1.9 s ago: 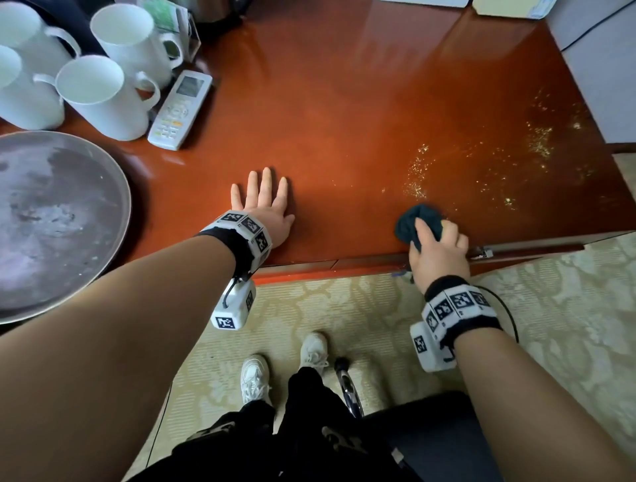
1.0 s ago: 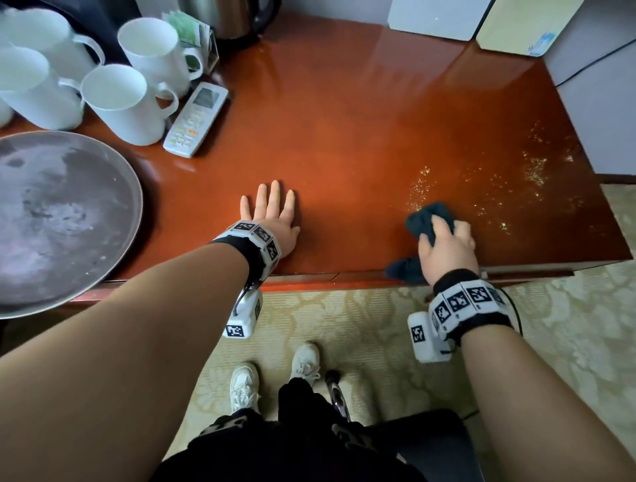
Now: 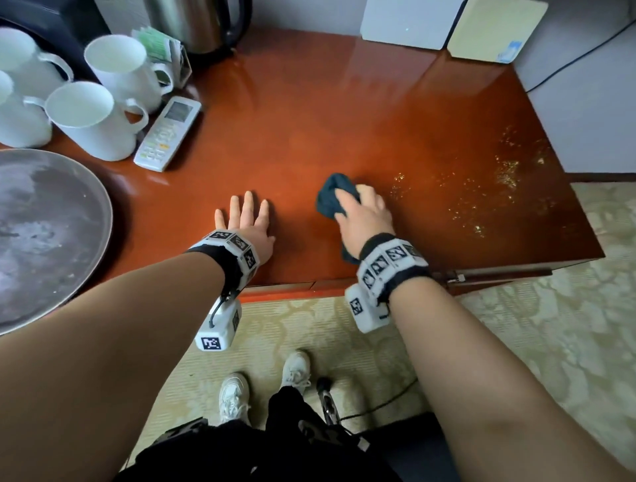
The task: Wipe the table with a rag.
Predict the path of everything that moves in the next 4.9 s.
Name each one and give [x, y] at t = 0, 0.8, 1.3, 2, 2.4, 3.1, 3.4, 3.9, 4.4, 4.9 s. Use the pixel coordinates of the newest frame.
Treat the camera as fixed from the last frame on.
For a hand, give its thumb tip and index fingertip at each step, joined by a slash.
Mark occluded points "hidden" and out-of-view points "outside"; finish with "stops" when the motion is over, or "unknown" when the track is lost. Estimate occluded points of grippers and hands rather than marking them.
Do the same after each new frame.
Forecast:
dark teal rag: [337, 201] [384, 207] [487, 226] [411, 211] [364, 178] [499, 209] [382, 175] [521, 232] [444, 197] [373, 183]
left hand: [272, 235]/[264, 201] [347, 236]/[331, 193] [346, 237]/[333, 194] [338, 220]/[333, 183] [334, 226]/[325, 174] [382, 217]/[356, 165] [378, 219]/[336, 161] [404, 217]/[374, 161] [350, 186]/[324, 154] [335, 198]/[313, 163]
right hand: [342, 210]/[337, 190] [391, 217]/[384, 197] [490, 226]/[497, 205] [384, 226]/[416, 197] [360, 185]/[366, 167] [499, 213]/[510, 198] [400, 177]/[378, 155] [543, 230]/[547, 217] [455, 185]/[463, 191] [367, 216]/[353, 182]

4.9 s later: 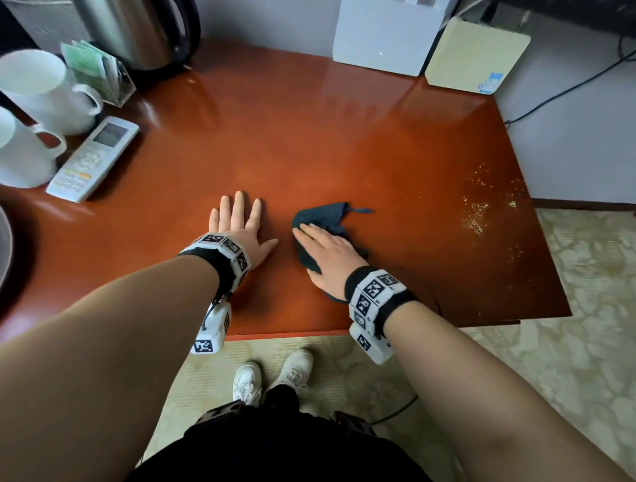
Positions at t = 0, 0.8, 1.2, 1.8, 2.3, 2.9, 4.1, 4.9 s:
dark teal rag: [318, 227] [272, 212] [384, 229] [357, 239] [367, 256] [570, 295] [499, 264] [424, 201]
left hand: [277, 239]/[257, 198] [253, 254]/[205, 197] [240, 266]/[204, 203] [237, 263]/[202, 207] [330, 271]/[314, 219] [438, 281]/[415, 236] [415, 274]/[392, 238] [393, 243]/[354, 189]
right hand: [309, 263]/[296, 223] [255, 229]/[248, 195] [365, 231]/[369, 211] [345, 258]/[347, 232] [357, 275]/[355, 250] [578, 284]/[583, 270] [542, 234]/[538, 225] [429, 198]/[411, 176]

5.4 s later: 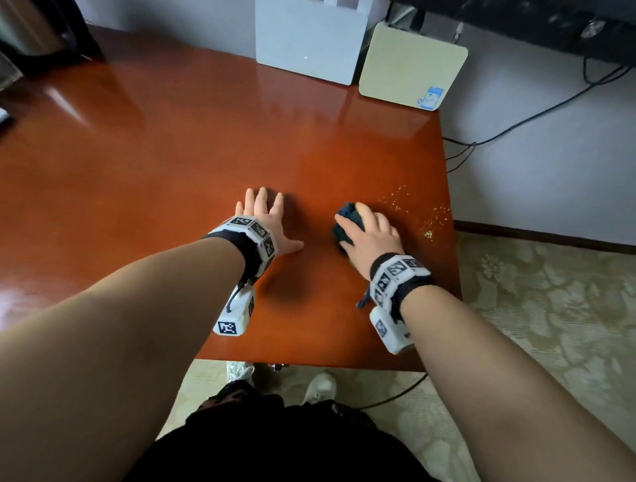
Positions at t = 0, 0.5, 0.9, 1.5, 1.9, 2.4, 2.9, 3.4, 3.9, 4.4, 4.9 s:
dark teal rag: [347, 225] [404, 210] [413, 220] [416, 215] [374, 230] [348, 200] [435, 172] [403, 237] [458, 346] [407, 297] [461, 344]
left hand: [302, 244]/[278, 191] [353, 263]/[310, 205] [354, 265]/[309, 205] [354, 264]/[311, 206] [355, 263]/[310, 206] [355, 263]/[309, 206] [356, 262]/[310, 206] [354, 263]/[310, 205] [344, 308]/[323, 247] [325, 326]/[310, 272] [333, 339]/[312, 286]
right hand: [343, 238]/[337, 213] [408, 219]/[405, 183] [416, 228]/[409, 209] [454, 209]/[437, 194] [376, 240]/[382, 208] [366, 207]/[351, 187] [451, 181]/[446, 160] [434, 250]/[404, 227] [487, 339]/[453, 324] [433, 315]/[415, 288] [472, 334]/[462, 313]

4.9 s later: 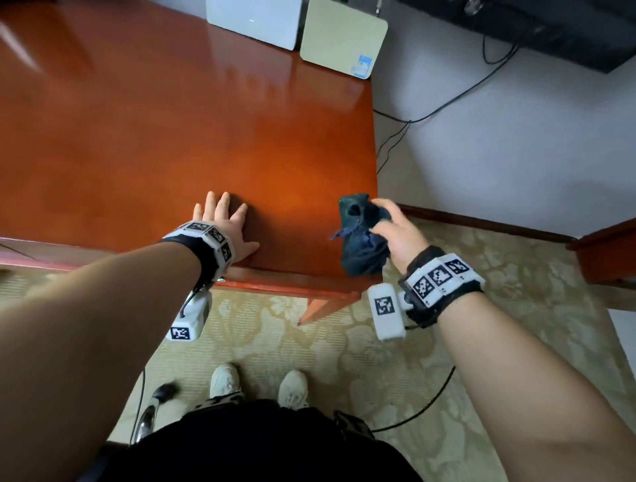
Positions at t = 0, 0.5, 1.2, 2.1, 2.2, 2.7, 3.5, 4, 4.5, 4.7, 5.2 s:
dark teal rag: [362, 235] [350, 224] [292, 180] [231, 222] [192, 244] [216, 160] [108, 149] outside outside outside [15, 162]
left hand: [260, 244]/[244, 202] [259, 236]/[235, 200] [197, 224]/[170, 186] [162, 225]/[149, 195] [135, 229]/[120, 198] [79, 229]/[33, 191] outside outside outside outside outside
right hand: [370, 227]/[361, 206] [333, 247]/[336, 209] [290, 196]/[296, 160] [257, 233]/[226, 207] [221, 251]/[182, 230] [216, 179]/[218, 145] [96, 150]/[103, 116] outside outside outside [26, 163]/outside

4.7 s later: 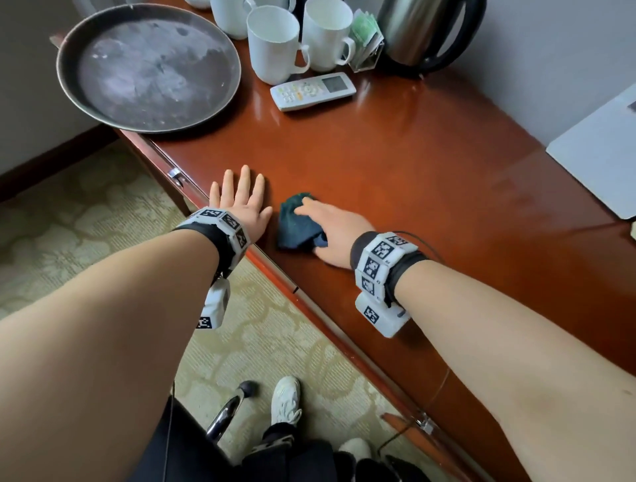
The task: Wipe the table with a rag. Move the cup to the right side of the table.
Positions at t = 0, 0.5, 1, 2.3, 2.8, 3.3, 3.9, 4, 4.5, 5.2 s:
dark teal rag: [298, 225] [366, 253] [493, 283] [445, 118] [352, 3] outside [159, 37] [164, 46] [176, 69] [192, 90]
left hand: [269, 205]/[260, 174] [309, 222]/[293, 193] [440, 257]/[425, 215] [466, 73]/[479, 51] outside outside outside outside [148, 11]/[155, 10] outside
right hand: [315, 239]/[295, 205] [383, 268]/[365, 232] [518, 305]/[514, 263] [482, 106]/[506, 76] outside outside outside [137, 12]/[168, 1] [159, 35]/[182, 29] [277, 6]/[284, 10]

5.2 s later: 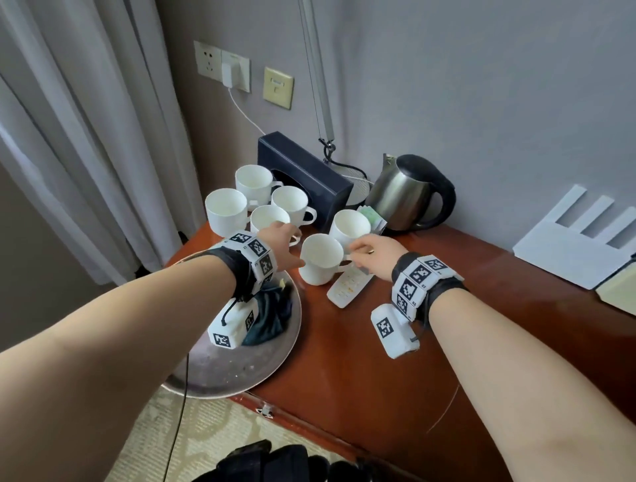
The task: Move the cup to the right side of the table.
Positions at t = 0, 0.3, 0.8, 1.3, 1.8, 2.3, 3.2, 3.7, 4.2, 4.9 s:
white mug: [321, 258] [323, 259] [323, 261] [321, 255] [397, 265] [547, 317] outside outside outside [635, 321]
white mug: [350, 229] [350, 230] [342, 234] [351, 218] [467, 257] [632, 334] outside outside outside outside
left hand: [302, 262]/[296, 233] [332, 266]/[327, 225] [337, 271]/[328, 234] [332, 265]/[330, 223] [414, 289]/[421, 235] [585, 354]/[580, 291] outside outside outside outside
right hand: [350, 256]/[346, 250] [357, 235]/[362, 207] [345, 249]/[341, 207] [354, 234]/[354, 192] [466, 280]/[476, 229] outside outside outside outside outside

